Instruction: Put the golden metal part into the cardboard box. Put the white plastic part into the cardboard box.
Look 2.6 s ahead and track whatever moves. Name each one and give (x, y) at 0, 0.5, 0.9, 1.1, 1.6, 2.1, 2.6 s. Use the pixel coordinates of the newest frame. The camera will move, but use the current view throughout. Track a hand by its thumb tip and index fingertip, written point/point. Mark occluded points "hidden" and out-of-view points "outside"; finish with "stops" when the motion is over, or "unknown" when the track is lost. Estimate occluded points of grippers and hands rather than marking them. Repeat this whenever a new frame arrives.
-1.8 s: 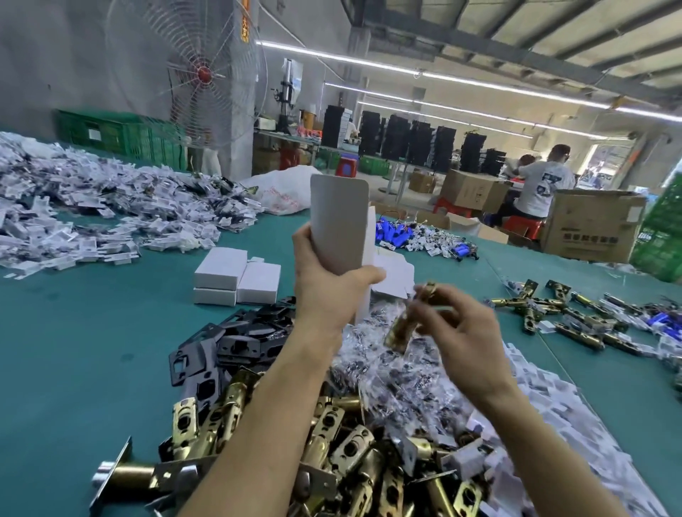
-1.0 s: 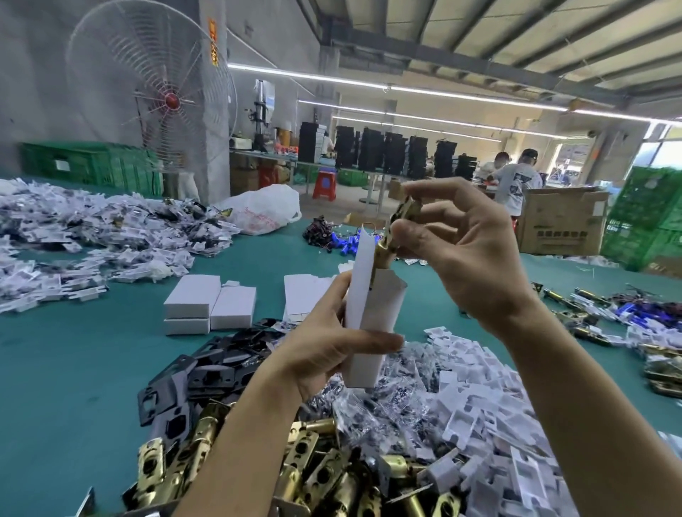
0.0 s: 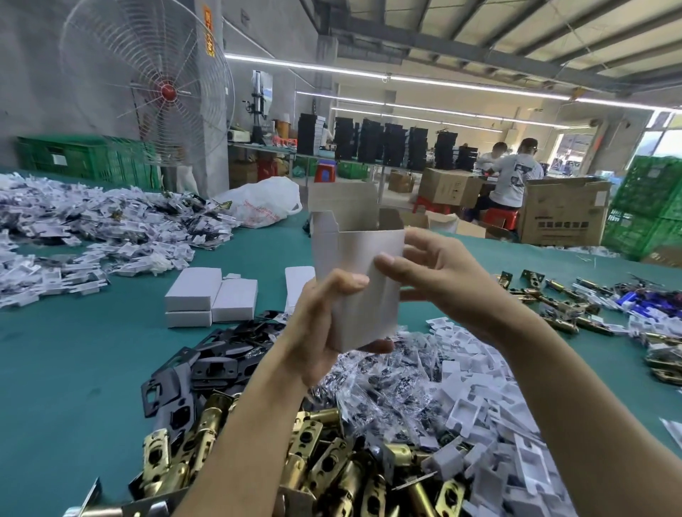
small white cardboard box: (362, 279) (387, 284) (391, 289) (369, 268) (357, 261) (362, 257) (378, 278)
white plastic part: hidden hidden hidden hidden (448, 380) (439, 326) (423, 238)
left hand: (371, 286)/(392, 279) (397, 274)/(386, 262) (406, 301)/(399, 276) (395, 285)/(373, 253) (387, 282)/(366, 266) (382, 286)/(358, 274) (393, 314)/(373, 303)
right hand: (378, 263)/(369, 247) (396, 267)/(384, 262) (397, 251)/(392, 268) (433, 239)/(402, 270) (443, 385)/(453, 376) (427, 354)/(446, 369) (424, 240)/(433, 205)

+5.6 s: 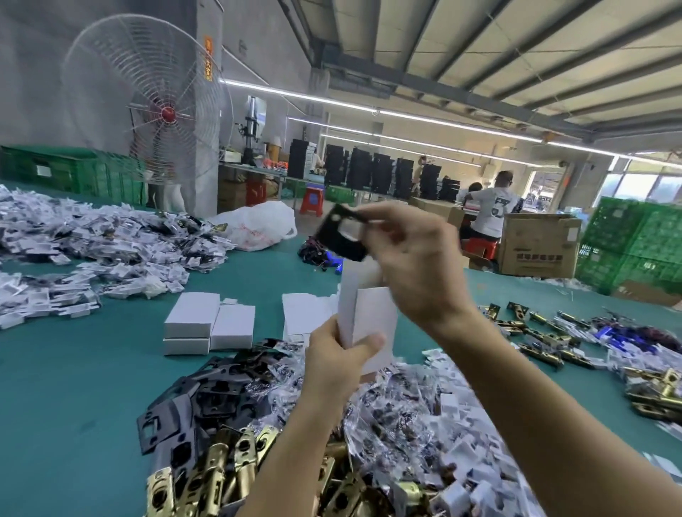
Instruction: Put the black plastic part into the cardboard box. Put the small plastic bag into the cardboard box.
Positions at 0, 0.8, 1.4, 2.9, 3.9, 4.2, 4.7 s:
small white cardboard box: (369, 318) (393, 315) (381, 313) (386, 322) (360, 306) (368, 313) (376, 329)
black plastic plate: (343, 232) (399, 274) hidden (397, 305) hidden hidden hidden
small clear plastic bag: hidden hidden hidden hidden hidden (415, 419) (431, 333)
left hand: (383, 335)/(370, 326) (410, 340)/(395, 308) (401, 335)/(386, 313) (405, 345)/(394, 327) (387, 323)/(362, 308) (391, 331)/(369, 318) (396, 349)/(380, 327)
right hand: (361, 229)/(349, 216) (408, 257)/(403, 249) (401, 288)/(400, 272) (397, 292)/(386, 297) (402, 415)/(408, 388) (403, 442)/(406, 399) (446, 321)/(429, 320)

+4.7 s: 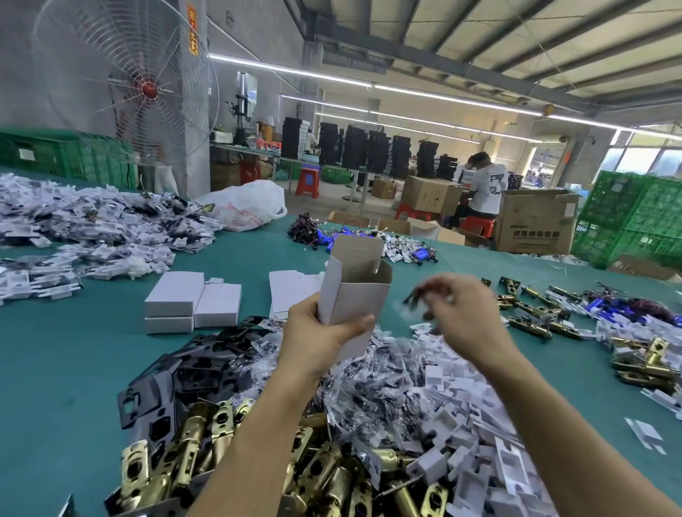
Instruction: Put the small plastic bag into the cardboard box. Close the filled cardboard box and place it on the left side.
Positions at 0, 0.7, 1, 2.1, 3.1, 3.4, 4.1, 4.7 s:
small white cardboard box: (354, 301) (373, 310) (369, 305) (391, 367) (388, 384) stops
left hand: (375, 320)/(359, 299) (390, 325)/(385, 306) (389, 319)/(382, 300) (389, 329)/(378, 299) (384, 351)/(367, 338) (383, 352)/(371, 344) (381, 335)/(381, 332) (381, 350)/(377, 339)
right hand: (427, 292)/(409, 291) (400, 278)/(380, 284) (388, 288)/(380, 279) (418, 344)/(407, 334) (415, 333)/(407, 326) (416, 338)/(406, 333) (407, 346)/(395, 337) (399, 365)/(397, 346)

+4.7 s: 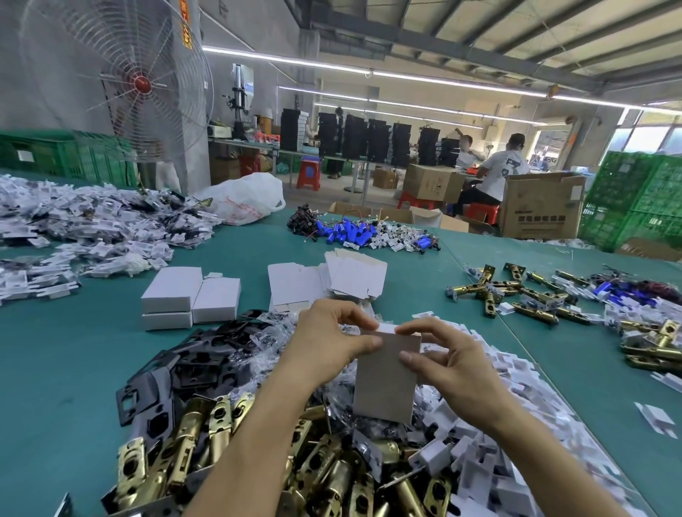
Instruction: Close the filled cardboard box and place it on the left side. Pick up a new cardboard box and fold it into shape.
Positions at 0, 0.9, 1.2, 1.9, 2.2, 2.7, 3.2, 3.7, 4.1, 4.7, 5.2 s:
small white cardboard box: (386, 376) (378, 292) (375, 292) (229, 270) (221, 285) stops
small white cardboard box: (296, 285) (296, 285) (296, 285) (296, 285) (296, 285) (296, 285) (302, 282) (301, 266) (387, 252) (380, 268) (356, 301)
left hand: (381, 340)/(376, 329) (369, 259)/(340, 273) (370, 288)/(343, 292) (235, 278)/(205, 274) (229, 287)/(176, 310) (223, 289)/(170, 314) (306, 299)/(293, 285) (285, 286)/(276, 265) (360, 263)/(365, 235) (417, 320)/(384, 295) (375, 271)/(303, 255)
right hand: (400, 355)/(396, 335) (410, 288)/(407, 283) (400, 301)/(398, 294) (393, 306)/(389, 289) (381, 313)/(375, 302) (381, 327)/(376, 318) (386, 342)/(386, 336) (383, 347)/(383, 338) (390, 322)/(409, 294) (393, 319)/(390, 269) (373, 337)/(361, 307)

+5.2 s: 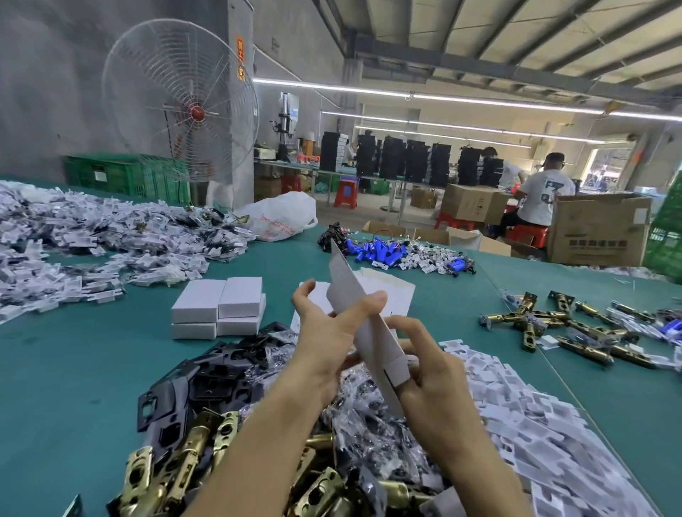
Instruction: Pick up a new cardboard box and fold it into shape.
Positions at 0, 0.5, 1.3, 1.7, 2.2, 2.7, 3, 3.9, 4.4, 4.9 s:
small white cardboard box: (368, 325) (381, 360) (388, 333) (393, 345) (398, 343) (402, 341) (401, 343) (381, 337) (391, 336) (395, 344)
left hand: (390, 295)/(320, 274) (416, 347)/(354, 265) (410, 329)/(387, 299) (400, 346)/(399, 306) (398, 374)/(402, 284) (421, 368)/(395, 286) (410, 360)/(393, 285) (420, 346)/(385, 298) (428, 354)/(394, 284) (433, 363)/(411, 291)
right hand: (387, 364)/(373, 332) (415, 351)/(401, 294) (382, 336)/(379, 327) (395, 324)/(445, 272) (421, 312)/(427, 303) (415, 318)/(416, 320) (419, 328)/(414, 325) (387, 333)/(381, 307) (409, 325)/(410, 317) (405, 328)/(407, 313)

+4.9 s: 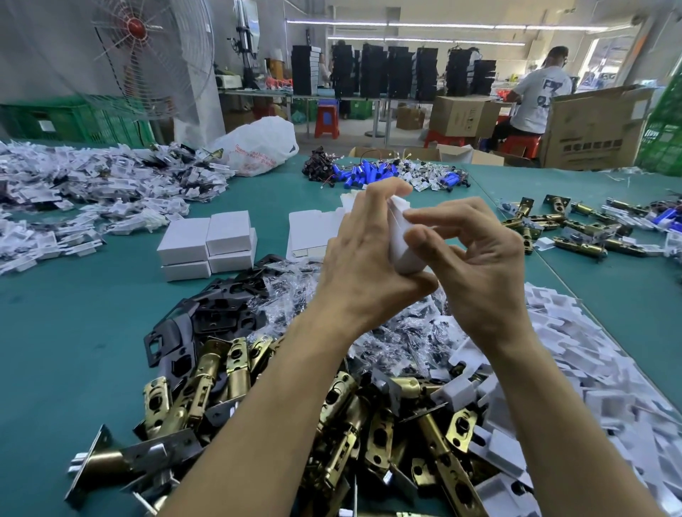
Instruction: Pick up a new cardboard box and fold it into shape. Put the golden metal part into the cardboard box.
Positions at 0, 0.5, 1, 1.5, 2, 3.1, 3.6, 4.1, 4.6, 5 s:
small white cardboard box: (401, 237) (390, 226) (402, 177) (340, 195) (311, 186) (308, 176) (336, 179) (401, 266) (419, 267) (426, 257)
golden metal door latch: hidden hidden hidden (332, 351) hidden (334, 346) (428, 240) (508, 170) (475, 184) (489, 195)
left hand: (438, 266)/(411, 190) (421, 246)/(388, 204) (370, 173)/(395, 226) (367, 172)/(359, 191) (343, 157)/(304, 166) (362, 176)/(300, 162) (379, 178)/(322, 146) (429, 305)/(430, 232) (442, 311)/(444, 225) (455, 307)/(436, 223)
right hand: (409, 225)/(410, 211) (386, 236)/(383, 211) (438, 206)/(481, 147) (371, 250)/(373, 206) (328, 342)/(303, 332) (344, 340)/(333, 331) (420, 252)/(422, 233) (473, 190)/(564, 104) (432, 231)/(453, 146) (442, 224)/(457, 173)

